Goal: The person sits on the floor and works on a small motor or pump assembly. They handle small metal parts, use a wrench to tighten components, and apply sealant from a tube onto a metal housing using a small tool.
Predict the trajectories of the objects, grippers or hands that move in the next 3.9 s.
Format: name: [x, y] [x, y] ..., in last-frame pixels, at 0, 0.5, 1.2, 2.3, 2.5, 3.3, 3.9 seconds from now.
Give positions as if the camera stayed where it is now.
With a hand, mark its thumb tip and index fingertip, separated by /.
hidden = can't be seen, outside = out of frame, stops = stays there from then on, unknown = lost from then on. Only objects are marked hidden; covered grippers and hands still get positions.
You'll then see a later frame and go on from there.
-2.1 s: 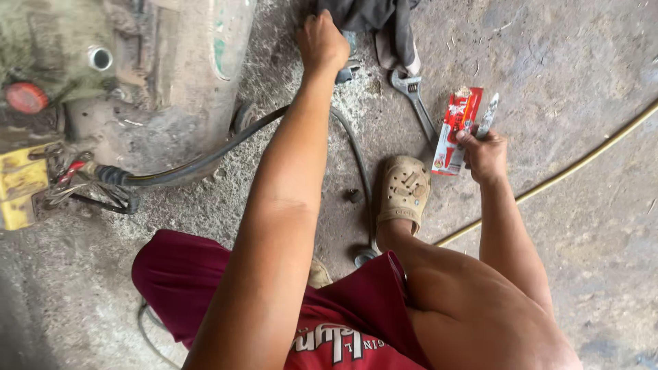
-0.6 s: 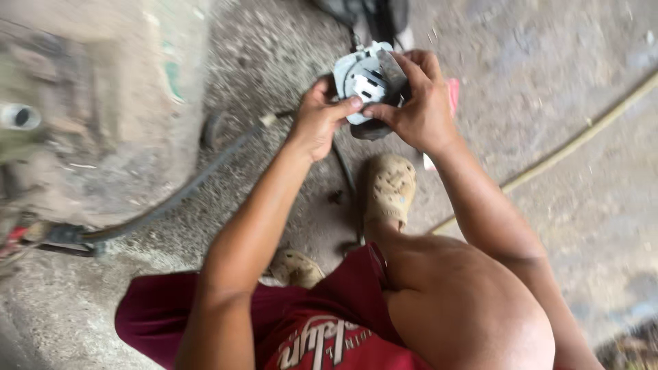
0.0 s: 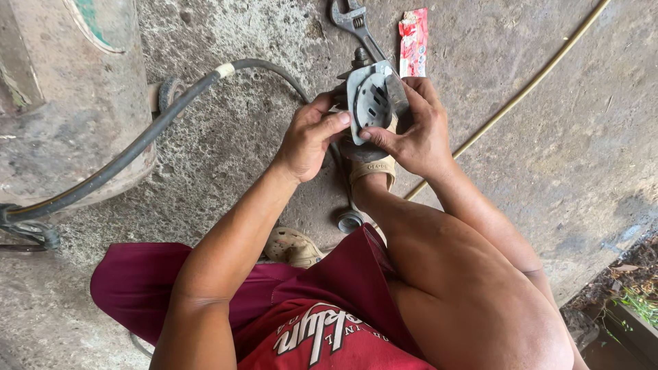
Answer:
gray finned metal cylinder head: [366, 103] [345, 121] [343, 108] [354, 67] [354, 70] [362, 78] [358, 72]
round slotted metal valve plate: [374, 102] [359, 119] [340, 117] [343, 74] [344, 81] [346, 87] [335, 88]
small flat metal knife blade: [397, 95] [389, 110] [409, 95] [408, 63] [419, 51] [419, 57] [420, 50]
left hand: [348, 121]/[356, 95] [340, 147]/[342, 81] [320, 128]/[319, 79] [343, 87]/[323, 74] [348, 96]/[313, 74] [363, 117]/[327, 57] [355, 115]/[315, 53]
right hand: [359, 138]/[388, 83] [354, 160]/[373, 95] [369, 131]/[374, 99] [364, 105]/[380, 65] [369, 101]/[383, 66] [373, 101]/[382, 78] [369, 100]/[378, 72]

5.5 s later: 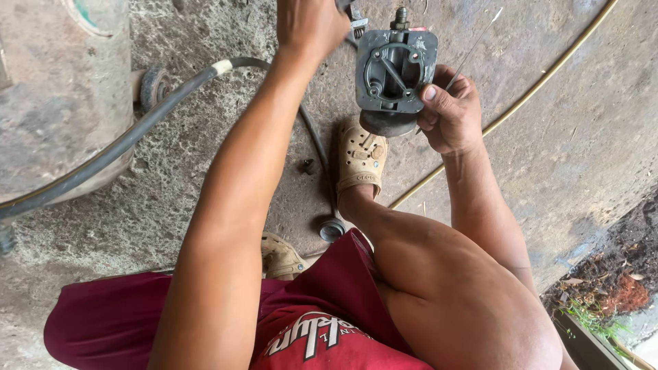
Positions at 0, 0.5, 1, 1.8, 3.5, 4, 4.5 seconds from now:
gray finned metal cylinder head: [395, 72] [405, 75] [382, 107] [369, 112] hidden [339, 8] [339, 8]
red and white sealant packet: [418, 31] [418, 31] [418, 31] [418, 31] [418, 31] [426, 74] [452, 81]
small flat metal knife blade: [459, 72] [456, 63] [428, 67] [408, 71] [430, 86] [441, 90] [457, 92]
right hand: [428, 89]/[426, 76] [418, 94]/[414, 83] [391, 106]/[389, 94] [373, 108]/[373, 93] [407, 101]/[427, 98] [409, 99]/[416, 101] [421, 104]/[423, 96]

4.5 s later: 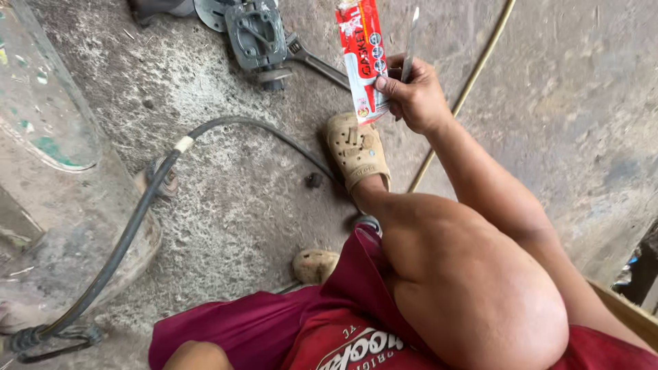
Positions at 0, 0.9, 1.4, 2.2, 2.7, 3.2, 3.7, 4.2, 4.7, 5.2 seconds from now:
red and white sealant packet: [363, 60] [296, 95] [305, 136] [306, 159] [296, 138] [280, 137] [283, 133] [278, 124] [287, 126] [292, 125]
small flat metal knife blade: [409, 49] [361, 72] [355, 79] [366, 56] [340, 59] [323, 116] [326, 116] [350, 106] [347, 84] [365, 81]
right hand: [378, 80]/[380, 70] [337, 107]/[344, 109] [332, 117]/[334, 107] [336, 102]/[342, 98] [348, 93]/[343, 80] [347, 118]/[336, 112] [350, 119]/[338, 113] [345, 129]/[346, 118] [335, 126]/[339, 130] [345, 131]/[350, 118]

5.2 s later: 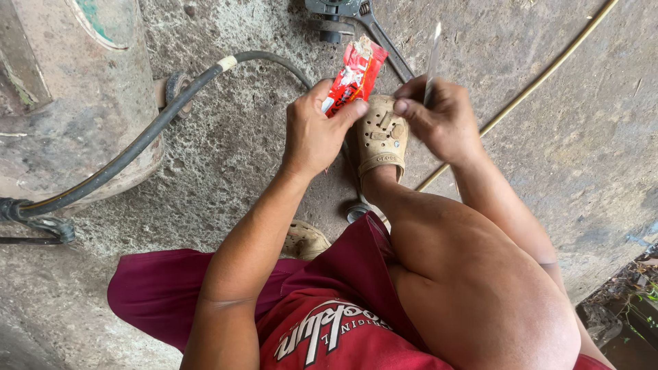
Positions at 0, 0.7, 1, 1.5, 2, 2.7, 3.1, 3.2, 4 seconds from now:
gray finned metal cylinder head: [335, 6] [335, 6] [335, 6] [335, 6] [335, 6] [335, 6] outside outside [304, 34]
red and white sealant packet: [352, 82] [344, 90] [345, 89] [348, 89] [394, 75] [393, 56] stops
small flat metal knife blade: [432, 66] [392, 87] [387, 83] [391, 88] [451, 66] [471, 44] [467, 27] [466, 26] [426, 73]
left hand: [365, 106]/[354, 97] [338, 99]/[342, 92] [340, 99]/[342, 97] [340, 97]/[346, 91] [392, 73]/[402, 61] [344, 45]/[343, 52] outside outside [297, 63]/[289, 39]
right hand: [393, 110]/[400, 99] [414, 96]/[403, 80] [409, 91]/[404, 87] [409, 95]/[406, 92] [461, 80]/[459, 74] [470, 54]/[464, 50] [457, 37]/[456, 29] [456, 36]/[456, 29] [441, 89]/[437, 74]

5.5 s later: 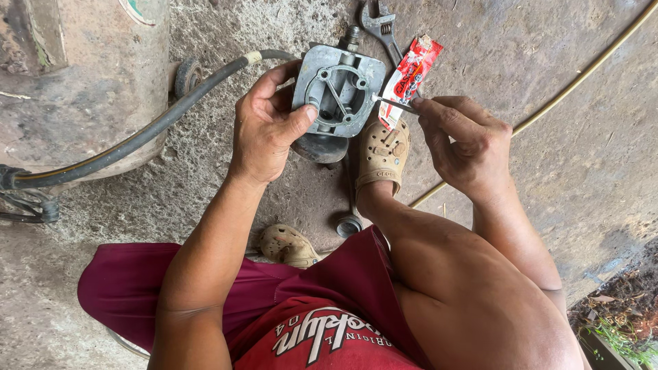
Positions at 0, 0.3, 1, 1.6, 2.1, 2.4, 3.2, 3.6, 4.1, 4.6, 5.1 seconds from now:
small flat metal knife blade: [401, 106] [400, 106] [399, 102] [396, 103] [395, 108] [395, 111] [401, 117] [397, 114] [396, 119] stops
right hand: [427, 115]/[418, 101] [425, 117]/[416, 101] [425, 116]/[415, 103] [424, 114]/[419, 107] [425, 118]/[416, 112] [426, 121]/[415, 113] [428, 125]/[419, 114] [429, 124]/[419, 118] [424, 124]/[416, 118] [422, 130]/[412, 123] [421, 130]/[412, 122]

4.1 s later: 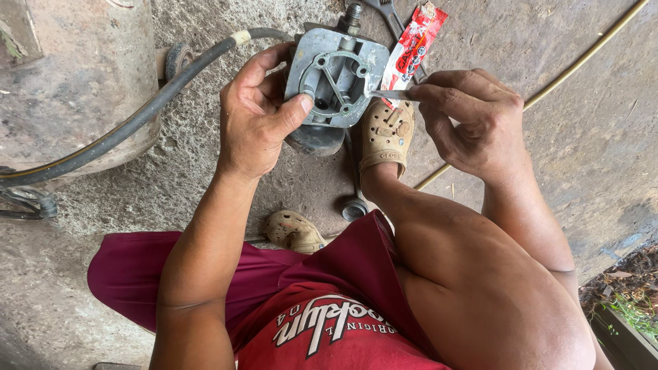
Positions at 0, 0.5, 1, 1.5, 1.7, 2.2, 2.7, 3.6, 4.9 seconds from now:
gray finned metal cylinder head: [336, 78] [333, 75] [333, 71] [334, 70] [333, 70] [333, 71] [334, 69] [333, 65] [329, 57]
small flat metal knife blade: [396, 95] [394, 98] [394, 99] [391, 96] [389, 100] [387, 101] [390, 99] [382, 106] [400, 91]
right hand: [426, 99]/[417, 93] [424, 105]/[413, 98] [423, 106]/[412, 97] [420, 107]/[410, 96] [420, 109]/[410, 98] [419, 109]/[409, 102] [418, 109]/[406, 100] [413, 117]/[402, 102] [422, 102]/[414, 90]

